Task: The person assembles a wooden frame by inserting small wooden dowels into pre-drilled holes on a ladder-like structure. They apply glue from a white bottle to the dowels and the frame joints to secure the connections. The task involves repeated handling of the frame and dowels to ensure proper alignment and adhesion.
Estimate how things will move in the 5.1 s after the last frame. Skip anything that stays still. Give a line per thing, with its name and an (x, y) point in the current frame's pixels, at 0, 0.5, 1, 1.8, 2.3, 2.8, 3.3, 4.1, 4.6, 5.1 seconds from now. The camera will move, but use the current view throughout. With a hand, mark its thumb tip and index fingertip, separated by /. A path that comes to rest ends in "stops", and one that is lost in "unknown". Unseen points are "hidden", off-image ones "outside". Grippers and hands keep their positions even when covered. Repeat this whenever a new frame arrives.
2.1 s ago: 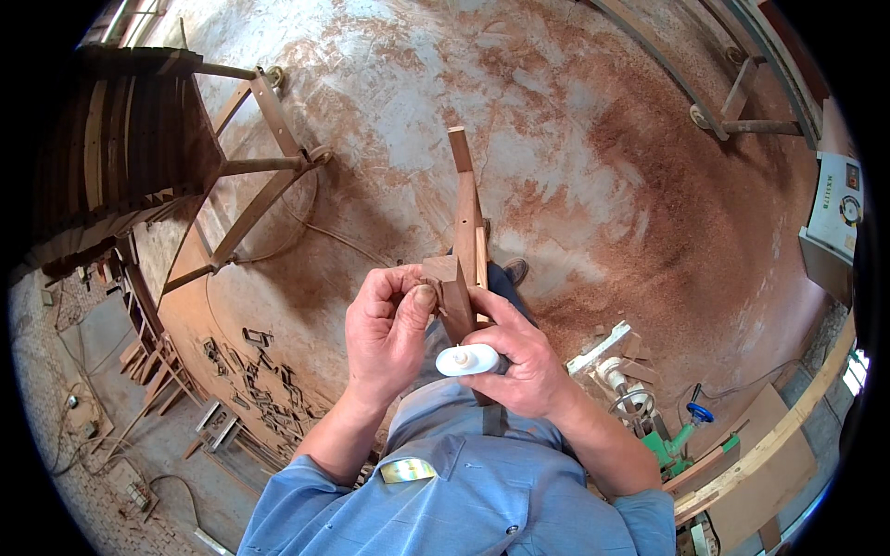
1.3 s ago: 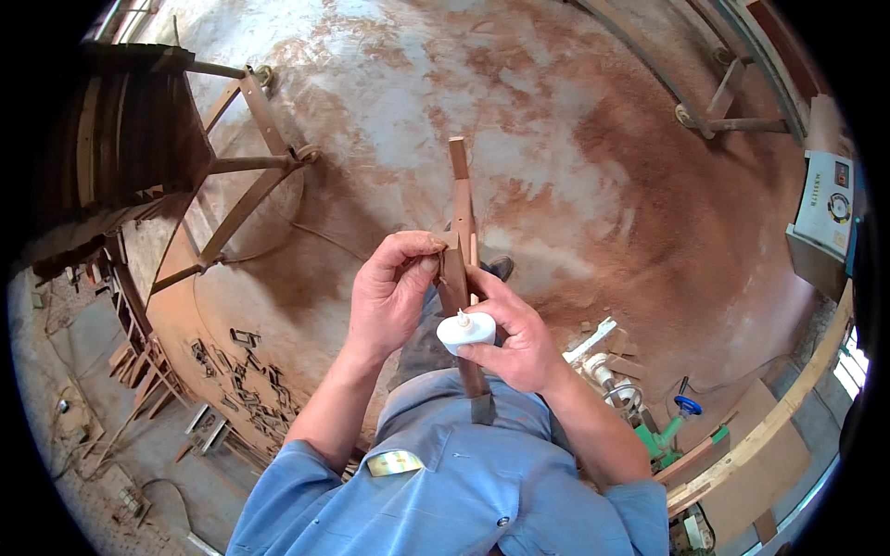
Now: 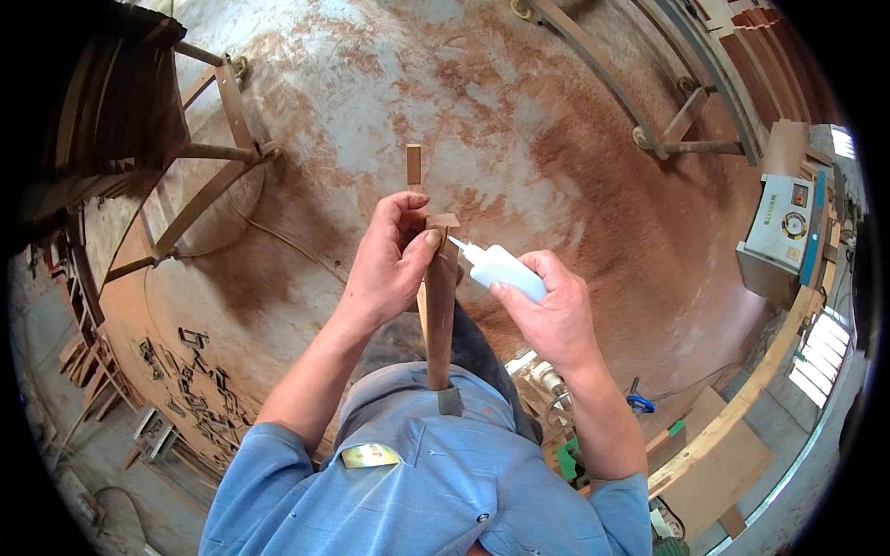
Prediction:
ladder-like wooden frame: (431, 282) (430, 282) (427, 281) (415, 279) (406, 278) (406, 276) (407, 277) (404, 269) (403, 264) (388, 239)
white glue bottle: (506, 274) (507, 269) (501, 255) (484, 242) (466, 235) (455, 233) (452, 238) (490, 212) (433, 316) (401, 307)
left hand: (432, 234)/(425, 202) (435, 232)/(427, 199) (435, 227)/(427, 197) (424, 219)/(416, 192) (416, 213)/(409, 189) (413, 209)/(406, 188) (408, 206)/(400, 183) (402, 203)/(388, 180) (388, 201)/(375, 159) (372, 174)/(352, 134)
right hand: (497, 286)/(516, 268) (505, 285)/(522, 266) (504, 276)/(522, 252) (487, 262)/(504, 240) (484, 254)/(494, 250) (469, 261)/(474, 260) (474, 254)/(482, 257) (487, 227)/(501, 207) (444, 319)/(420, 290) (401, 310)/(387, 300)

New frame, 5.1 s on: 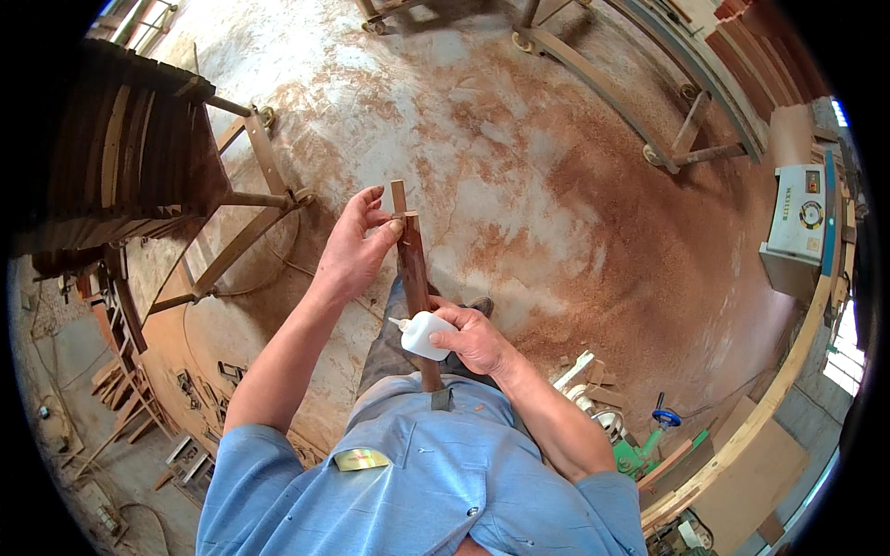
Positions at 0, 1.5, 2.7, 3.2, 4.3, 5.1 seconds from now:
ladder-like wooden frame: (414, 278) outside outside outside outside outside
white glue bottle: (428, 335) outside outside outside outside outside
left hand: (396, 225)/(377, 190) outside/(233, 17) outside outside outside outside
right hand: (428, 338)/(416, 329) (302, 12)/(294, 20) outside outside outside outside

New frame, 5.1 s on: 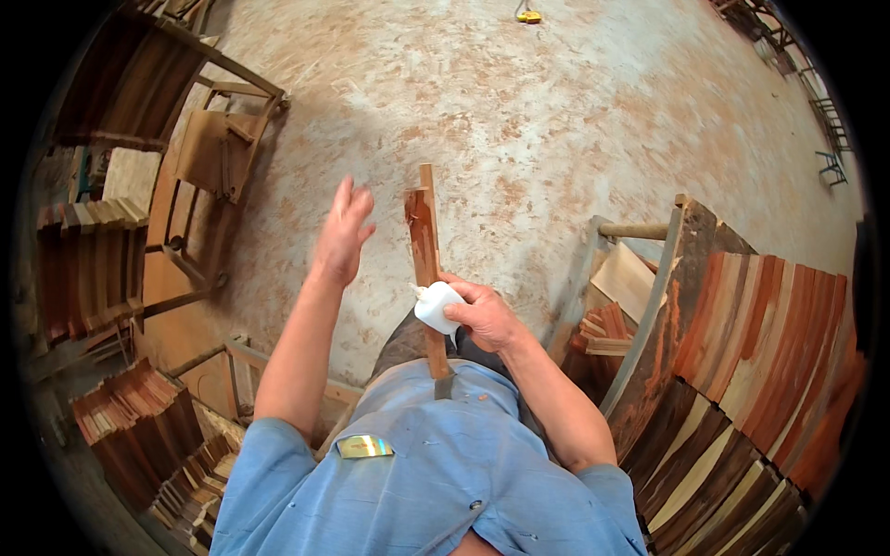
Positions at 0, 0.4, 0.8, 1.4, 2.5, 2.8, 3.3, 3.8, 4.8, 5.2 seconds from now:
ladder-like wooden frame: (428, 257) (428, 239) (460, 200) (473, 106) (466, 92) (468, 92) (458, 95) (457, 98) (460, 123) (464, 125)
white glue bottle: (439, 307) (443, 293) (540, 248) (693, 245) (705, 245) stops
left hand: (366, 192)/(351, 182) (439, 271)/(453, 281) (456, 215)/(464, 224) (463, 131)/(453, 129) (457, 122)/(445, 121) (458, 122)/(447, 121) (449, 128)/(439, 126) (452, 130)/(441, 129) (455, 157)/(448, 153) (457, 159)/(451, 154)
right hand: (441, 309)/(428, 299) (429, 296)/(416, 285) (522, 266)/(516, 232) (685, 249)/(691, 252) (647, 259)/(649, 259) (609, 173)/(613, 169) (593, 151)/(599, 148) (588, 149)/(598, 140) (589, 140)/(604, 123) (595, 142)/(606, 125)

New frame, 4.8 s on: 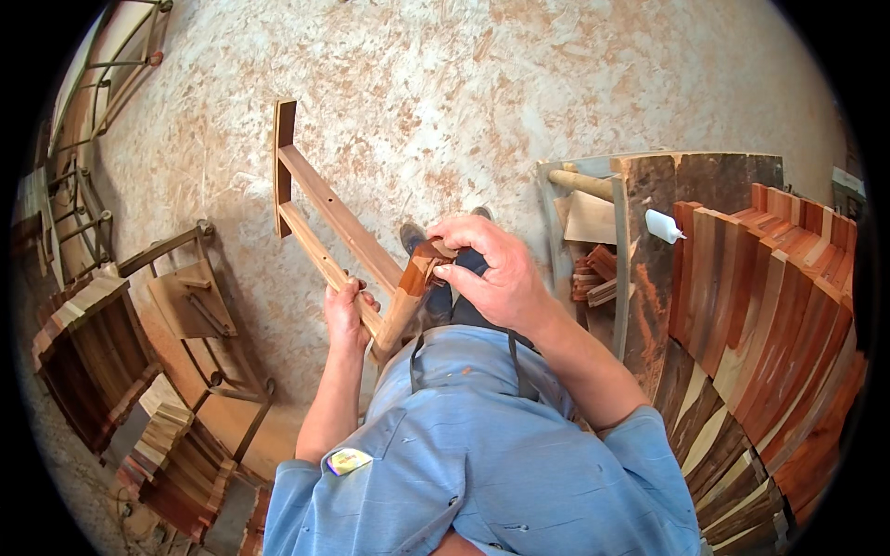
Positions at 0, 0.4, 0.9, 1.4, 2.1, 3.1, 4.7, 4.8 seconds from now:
ladder-like wooden frame: (337, 236) (340, 238) (351, 240) (352, 246) (356, 247) (356, 245) (342, 247) (342, 247)
left hand: (354, 280)/(347, 275) (357, 282)/(348, 276) (364, 287)/(355, 282) (367, 292)/(357, 285) (365, 290)/(356, 281) (358, 292)/(349, 288) (350, 300)/(340, 293) (350, 300)/(340, 293)
right hand: (445, 270)/(449, 247) (451, 276)/(450, 262) (460, 272)/(461, 258) (463, 269)/(462, 246) (429, 313)/(430, 273) (446, 277)/(449, 244) (451, 297)/(470, 260) (453, 300)/(471, 263)

